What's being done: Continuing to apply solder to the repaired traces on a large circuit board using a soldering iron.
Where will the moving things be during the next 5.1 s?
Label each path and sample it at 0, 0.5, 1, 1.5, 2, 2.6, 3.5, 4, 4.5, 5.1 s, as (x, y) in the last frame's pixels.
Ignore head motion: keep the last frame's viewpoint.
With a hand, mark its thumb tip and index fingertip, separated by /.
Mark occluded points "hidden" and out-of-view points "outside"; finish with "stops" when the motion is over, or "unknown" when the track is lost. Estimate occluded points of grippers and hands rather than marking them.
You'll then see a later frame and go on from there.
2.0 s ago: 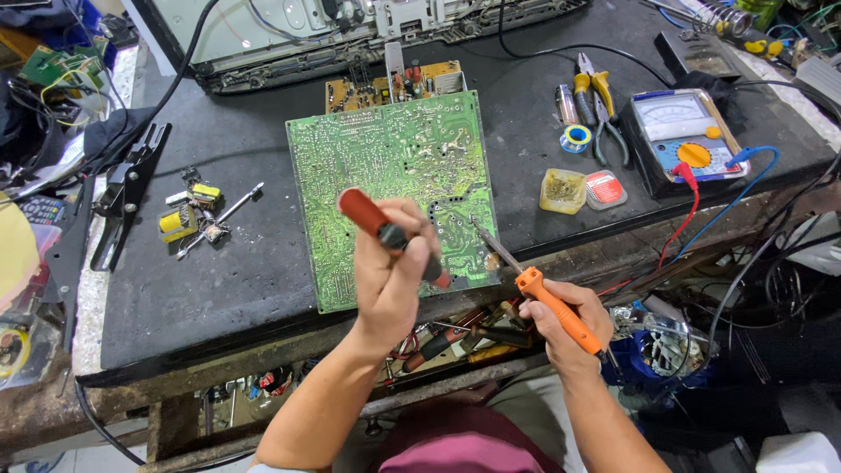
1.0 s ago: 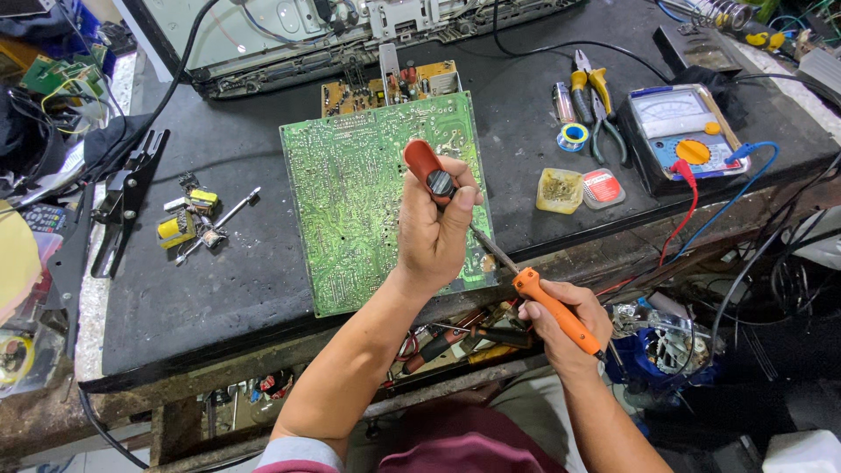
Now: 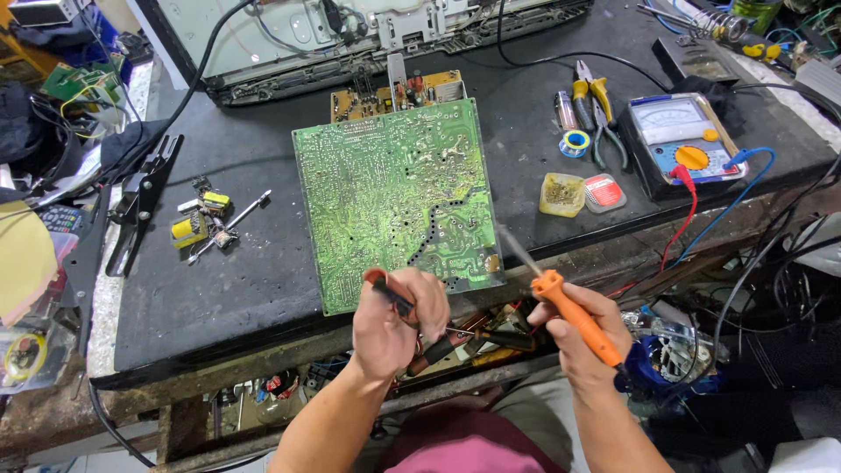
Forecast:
orange soldering iron: (557, 297) (511, 302) (524, 317) (497, 320) (531, 329) (518, 305) (564, 265) (564, 262) (562, 262) (568, 249)
red and black desoldering pump: (397, 297) (411, 294) (417, 300) (401, 290) (410, 293) (401, 280) (308, 265) stops
left hand: (391, 281)/(424, 323) (384, 273)/(403, 277) (362, 255)/(388, 287) (348, 252)/(381, 269) (349, 246)/(379, 267) (346, 235)/(377, 254) (345, 279)/(320, 242) stops
right hand: (553, 324)/(573, 287) (488, 334)/(502, 313) (511, 350)/(527, 338) (487, 340)/(477, 340) (518, 359)/(535, 341) (493, 332)/(510, 321) (563, 270)/(568, 255) (561, 272)/(569, 257) (559, 273)/(568, 254) (570, 262)/(574, 240)

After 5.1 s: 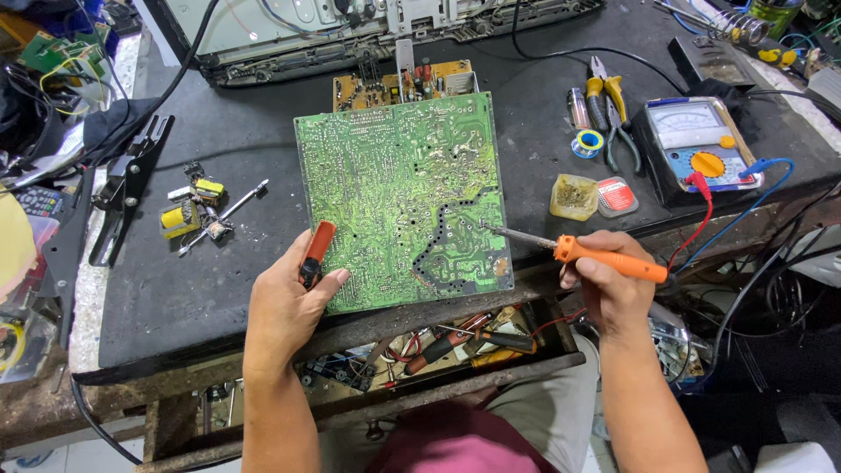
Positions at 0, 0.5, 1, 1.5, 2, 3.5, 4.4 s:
orange soldering iron: (578, 252) (576, 249) (588, 252) (582, 234) (585, 214) (587, 204) (579, 282)
red and black desoldering pump: (313, 261) (311, 261) (264, 271) (403, 227) (430, 228) (452, 230) (374, 320)
left hand: (345, 273)/(320, 230) (344, 273)/(318, 232) (299, 275)/(298, 260) (430, 227)/(432, 209) (462, 226)/(459, 213) (479, 228)/(481, 214) (378, 330)/(407, 336)
right hand: (580, 266)/(584, 244) (578, 264)/(582, 242) (589, 265)/(589, 242) (583, 245)/(583, 218) (574, 230)/(567, 201) (578, 223)/(567, 203) (577, 288)/(585, 278)

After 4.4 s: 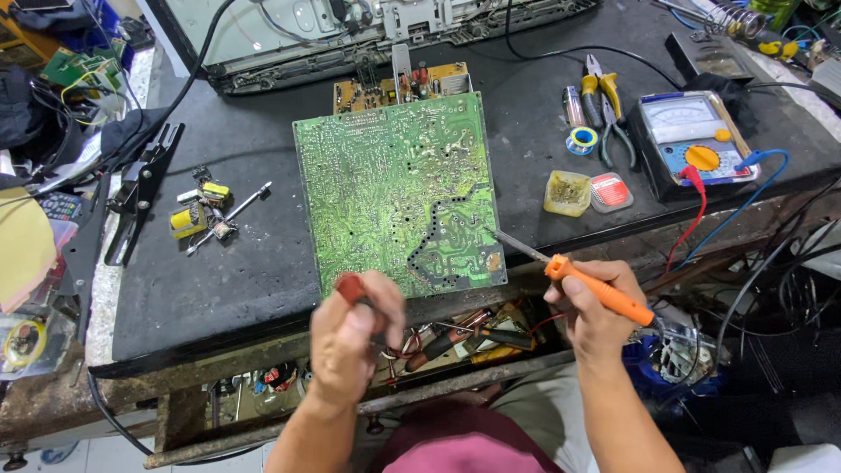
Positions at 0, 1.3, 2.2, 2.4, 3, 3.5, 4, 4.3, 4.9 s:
orange soldering iron: (572, 275) (550, 284) (556, 281) (556, 280) (542, 289) (514, 307) (529, 299) (542, 289) (547, 281)
red and black desoldering pump: (363, 305) (309, 238) stops
left hand: (366, 313)/(395, 321) (344, 261)/(317, 218) stops
right hand: (570, 280)/(578, 271) (542, 291)/(561, 280) (549, 289)/(568, 277) (549, 289)/(568, 277) (527, 300)/(546, 286) (503, 312)/(521, 300) (509, 305)/(530, 292) (524, 296)/(545, 283) (537, 292)/(556, 275)

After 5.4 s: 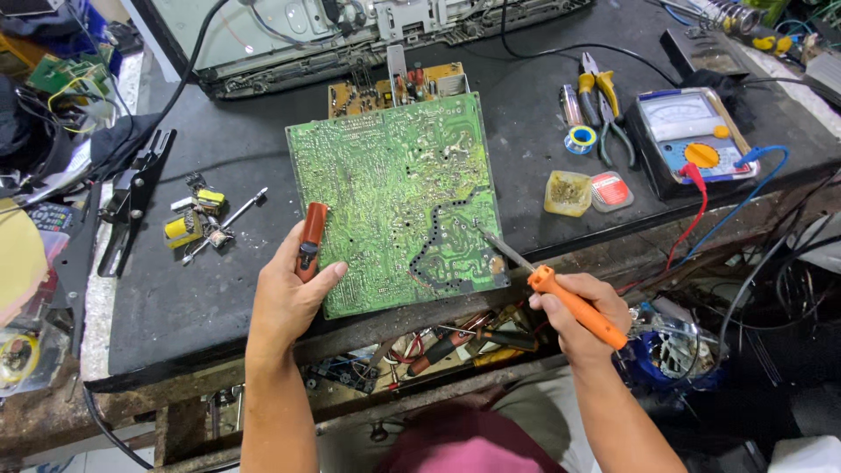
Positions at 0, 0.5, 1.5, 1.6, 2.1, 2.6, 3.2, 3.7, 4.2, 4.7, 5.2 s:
orange soldering iron: (552, 286) (557, 292) (544, 292) (543, 291) (548, 295) (546, 287) (548, 287) (646, 196) (645, 200) (575, 255) (567, 252)
left hand: (345, 266)/(315, 221) (342, 277)/(302, 232) (346, 272)/(318, 228) stops
right hand: (542, 297)/(561, 280) (549, 305)/(566, 288) (536, 303)/(550, 285) (539, 305)/(550, 285) (537, 305)/(556, 287) (539, 301)/(558, 281) (536, 296)/(556, 277) (628, 186)/(637, 189) (634, 189)/(641, 193) (571, 267)/(584, 248) (564, 264)/(575, 242)

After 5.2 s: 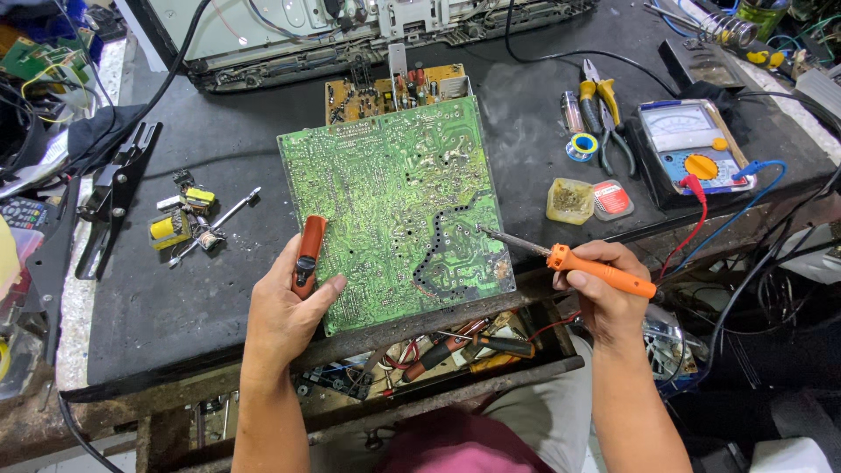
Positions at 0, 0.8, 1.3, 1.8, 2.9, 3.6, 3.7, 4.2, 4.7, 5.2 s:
orange soldering iron: (572, 263) (578, 269) (576, 267) (574, 272) (573, 270) (575, 264) (573, 269) (570, 257) (573, 283) (563, 288)
right hand: (569, 275)/(579, 253) (577, 284)/(590, 261) (573, 279)/(586, 259) (565, 285)/(583, 264) (571, 283)/(582, 263) (574, 277)/(584, 253) (569, 281)/(582, 260) (570, 268)/(574, 248) (566, 289)/(581, 272) (564, 297)/(570, 280)

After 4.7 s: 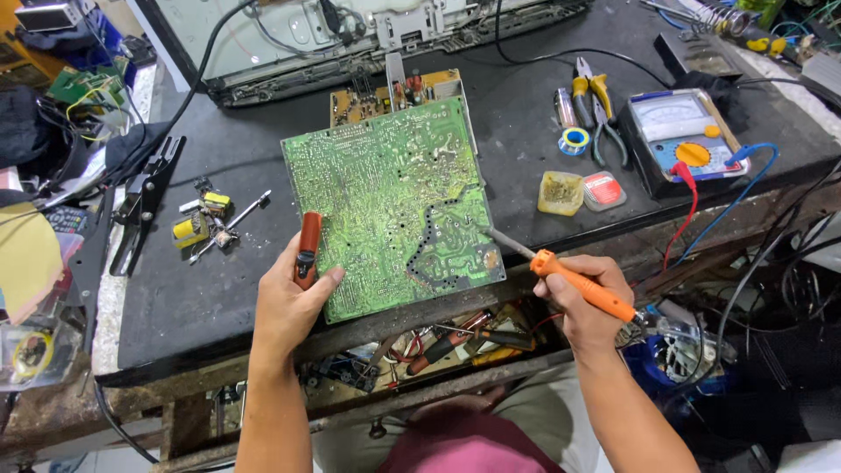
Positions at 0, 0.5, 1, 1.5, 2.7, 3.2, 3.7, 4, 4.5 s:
orange soldering iron: (557, 271) (547, 276) (521, 296) (514, 296) (525, 294) (525, 291) stops
red and black desoldering pump: (307, 254) (302, 261) (304, 263) (304, 260) (306, 259) (304, 258) (304, 245) (411, 191) (446, 164)
left hand: (341, 273)/(316, 231) (338, 278)/(314, 232) (339, 280)/(313, 239) (338, 278)/(315, 236) (340, 278)/(316, 231) (340, 276)/(318, 230) (331, 252)/(329, 235) (440, 212)/(442, 181) (472, 175)/(473, 154)
right hand: (550, 277)/(565, 260) (547, 284)/(554, 268) (510, 308)/(530, 287) (502, 304)/(521, 292) (512, 304)/(529, 298) (513, 298)/(529, 292) (506, 298)/(529, 291) (507, 286)/(529, 275) (513, 288)/(534, 278)

